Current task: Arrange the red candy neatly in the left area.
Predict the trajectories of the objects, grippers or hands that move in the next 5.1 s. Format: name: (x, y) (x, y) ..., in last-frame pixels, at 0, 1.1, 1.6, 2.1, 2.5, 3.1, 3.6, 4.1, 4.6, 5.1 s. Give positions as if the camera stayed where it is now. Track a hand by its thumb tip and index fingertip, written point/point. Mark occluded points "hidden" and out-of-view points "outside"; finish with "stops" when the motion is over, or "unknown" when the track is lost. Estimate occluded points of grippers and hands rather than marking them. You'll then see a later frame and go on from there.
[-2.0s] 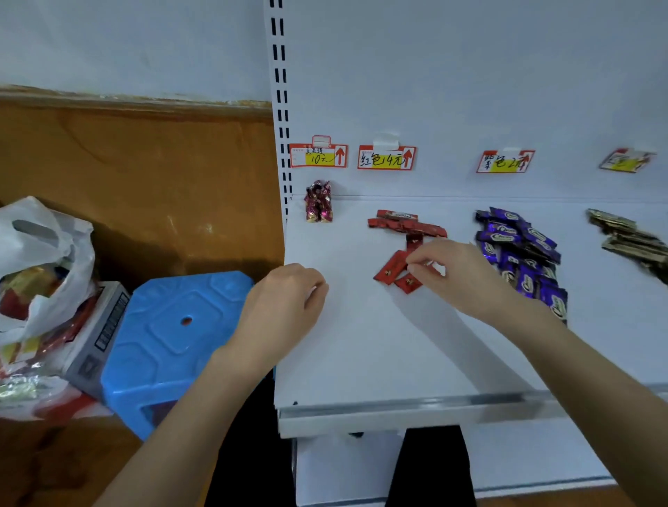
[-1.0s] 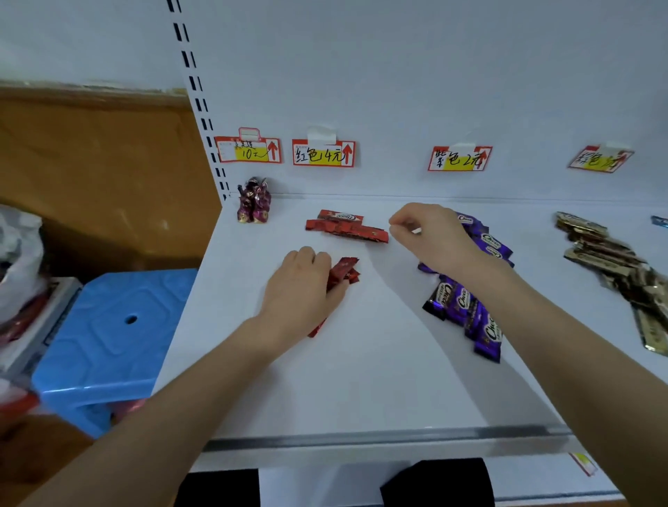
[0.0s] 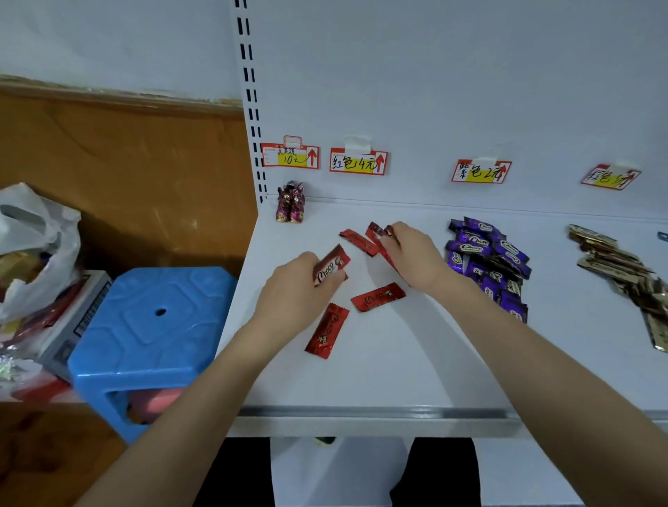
bunch of red candy packets: (330, 267) (315, 280) (280, 293) (267, 307) (250, 314) (252, 316) (262, 305) (285, 300) (319, 283) (313, 280)
red Choco candy packet: (358, 241) (358, 241) (360, 243) hidden hidden hidden hidden hidden (358, 243) (373, 236)
red Choco candy packet: (378, 297) (378, 297) (378, 297) (365, 300) (319, 321) (324, 336) (346, 322) (358, 319) (342, 291) (319, 252)
red Choco candy packet: (327, 330) (327, 330) (327, 330) (327, 330) (327, 330) (323, 348) (366, 353) (383, 355) hidden hidden
left hand: (343, 262)/(325, 277) (327, 265)/(337, 260) (285, 264)/(292, 269) (275, 267)/(283, 277) (262, 268)/(271, 283) (260, 269)/(272, 286) (283, 270)/(280, 279) (297, 266)/(300, 269) (325, 241)/(349, 237) (335, 249)/(339, 239)
right hand: (383, 232)/(389, 243) (330, 234)/(290, 264) (368, 241)/(372, 251) (371, 297)/(390, 303) (322, 323)/(320, 311) (318, 354)/(334, 321) (331, 333)/(361, 322) (349, 332)/(366, 324) (327, 231)/(328, 241) (381, 198)/(326, 205)

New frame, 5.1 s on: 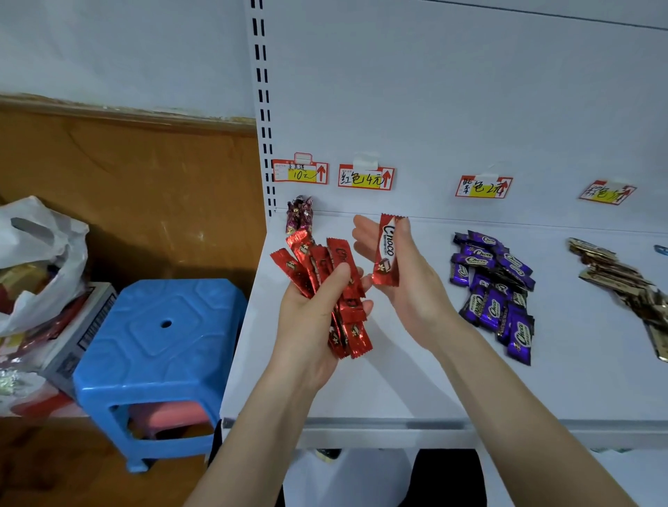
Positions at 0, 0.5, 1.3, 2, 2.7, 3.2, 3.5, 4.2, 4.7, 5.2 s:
bunch of red candy packets: (329, 293) (326, 272) (297, 275) (299, 274) (331, 292) (318, 273) (312, 266) (327, 259) (335, 265) (331, 263)
red Choco candy packet: (387, 250) (365, 239) (340, 227) (334, 218) stops
red Choco candy packet: (343, 267) (341, 245) (303, 244) (306, 243) (361, 232) (377, 260) (383, 252) (384, 233) (375, 220) (372, 218)
left hand: (351, 263)/(353, 253) (350, 256)/(342, 242) (305, 248)/(305, 242) (306, 249)/(305, 241) (345, 253)/(365, 256) (347, 260)/(335, 248) (334, 241)/(330, 238) (339, 236)/(339, 231) (344, 242)/(345, 239) (341, 241)/(341, 237)
right hand: (396, 214)/(343, 221) (368, 244)/(364, 244) (346, 231)/(342, 228) (339, 226)/(337, 225) (372, 236)/(372, 236) (382, 263)/(378, 247) (382, 250)/(382, 240) (400, 231)/(387, 230) (379, 229)/(374, 227) (377, 229)/(373, 228)

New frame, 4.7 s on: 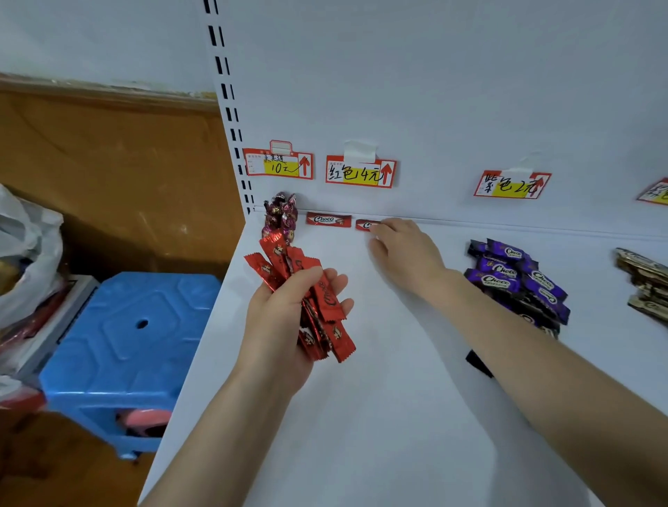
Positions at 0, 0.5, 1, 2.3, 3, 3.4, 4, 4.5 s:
bunch of red candy packets: (307, 297) (303, 292) (311, 291) (291, 302) (270, 304) (266, 306) stops
red Choco candy packet: hidden hidden hidden (359, 269) (342, 259) (326, 235) (323, 233) (322, 231)
left hand: (320, 266)/(322, 261) (317, 263)/(317, 258) (323, 269)/(329, 255) (325, 278)/(310, 257) (288, 277)/(282, 264) (283, 279)/(278, 267) stops
right hand: (376, 236)/(372, 230) (374, 235)/(370, 232) (384, 223)/(382, 206) (356, 281)/(357, 290) (335, 268)/(341, 264) (324, 249)/(323, 241) (322, 250)/(321, 233) (326, 245)/(323, 227)

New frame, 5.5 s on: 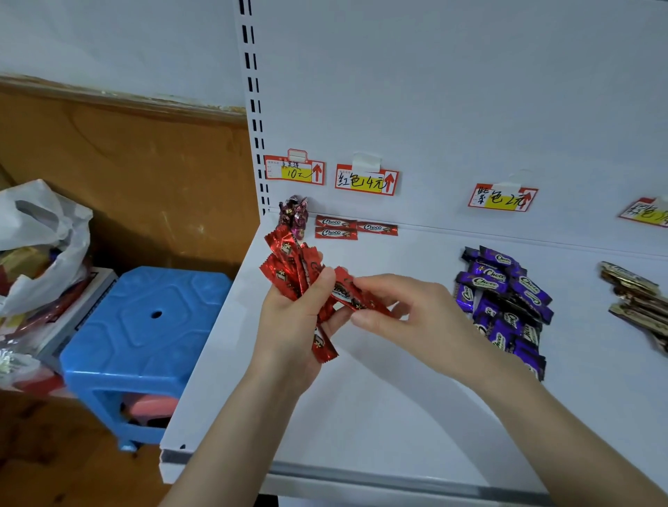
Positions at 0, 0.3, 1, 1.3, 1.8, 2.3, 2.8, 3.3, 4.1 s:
bunch of red candy packets: (300, 282) (303, 282) (293, 280) (287, 279) (286, 282) (284, 281) (281, 282) (268, 285) (270, 284)
red Choco candy packet: (360, 293) (369, 283) (383, 264) (378, 255) (371, 237) (371, 237) (369, 237) (381, 238) (370, 237)
red Choco candy packet: hidden (355, 306) (337, 300) (333, 297) (332, 300) (330, 300) (328, 300) (315, 300) (317, 303)
left hand: (330, 265)/(332, 258) (337, 269)/(341, 258) (318, 269)/(314, 260) (313, 267)/(310, 257) (311, 270)/(308, 260) (309, 270)/(305, 261) (306, 269)/(303, 260) (293, 272)/(292, 264) (295, 273)/(294, 264)
right hand: (346, 312)/(338, 288) (372, 275)/(365, 294) (387, 262)/(382, 251) (378, 265)/(374, 255) (370, 247)/(367, 239) (368, 247)/(368, 242) (362, 244)/(359, 235) (329, 247)/(328, 245) (374, 240)/(374, 238)

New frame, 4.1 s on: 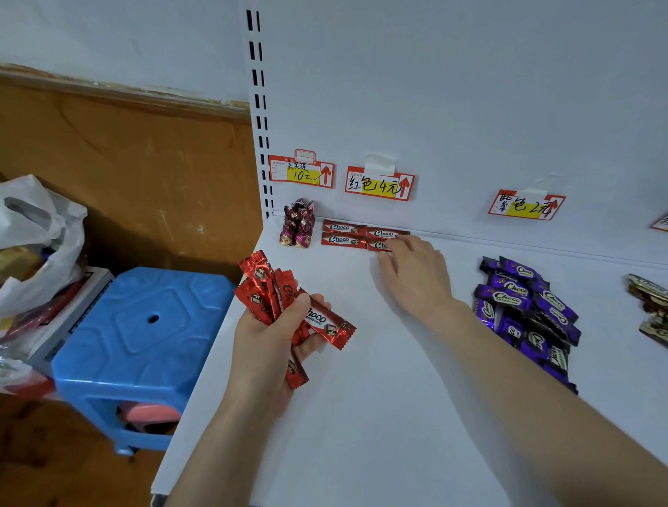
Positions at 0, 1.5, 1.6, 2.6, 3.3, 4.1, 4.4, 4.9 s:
bunch of red candy packets: (276, 301) (271, 303) (269, 299) (266, 316) (267, 316) (305, 323) (293, 311) (298, 316)
red Choco candy packet: (327, 323) (343, 309) (348, 294) (339, 254) stops
red Choco candy packet: hidden hidden hidden (287, 307) (291, 310) (361, 335) (371, 326) (387, 323)
left hand: (303, 289)/(301, 279) (312, 294)/(311, 285) (310, 291)/(297, 274) (282, 297)/(289, 283) (284, 296)/(289, 280) (340, 319)/(344, 304) (327, 310)/(324, 293) (330, 311)/(328, 299)
right hand: (387, 249)/(386, 246) (346, 335)/(341, 302) (353, 310)/(350, 288) (342, 266)/(340, 263) (343, 263)/(340, 252) (375, 310)/(376, 302) (381, 323)/(379, 294) (386, 292)/(398, 276)

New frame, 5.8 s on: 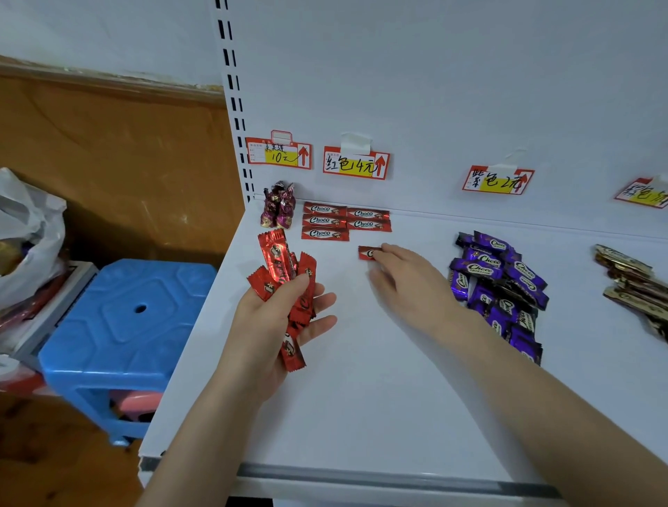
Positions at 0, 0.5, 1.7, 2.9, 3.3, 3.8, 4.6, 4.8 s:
bunch of red candy packets: (285, 285) (289, 287) (280, 291) (252, 296) (246, 301) (251, 305) stops
red Choco candy packet: (373, 253) (366, 239) (372, 237) stops
red Choco candy packet: hidden hidden (313, 288) (330, 273) (318, 255) (318, 246) stops
left hand: (308, 270)/(313, 266) (308, 272)/(314, 268) (307, 276)/(326, 274) (284, 288)/(276, 264) (254, 274)/(269, 266) (263, 281)/(269, 271) stops
right hand: (377, 264)/(373, 260) (365, 255)/(366, 247) (309, 262)/(310, 260) (335, 270)/(331, 258) (320, 268)/(318, 261) (315, 266)/(319, 253) (321, 265)/(324, 266) (322, 264)/(324, 265)

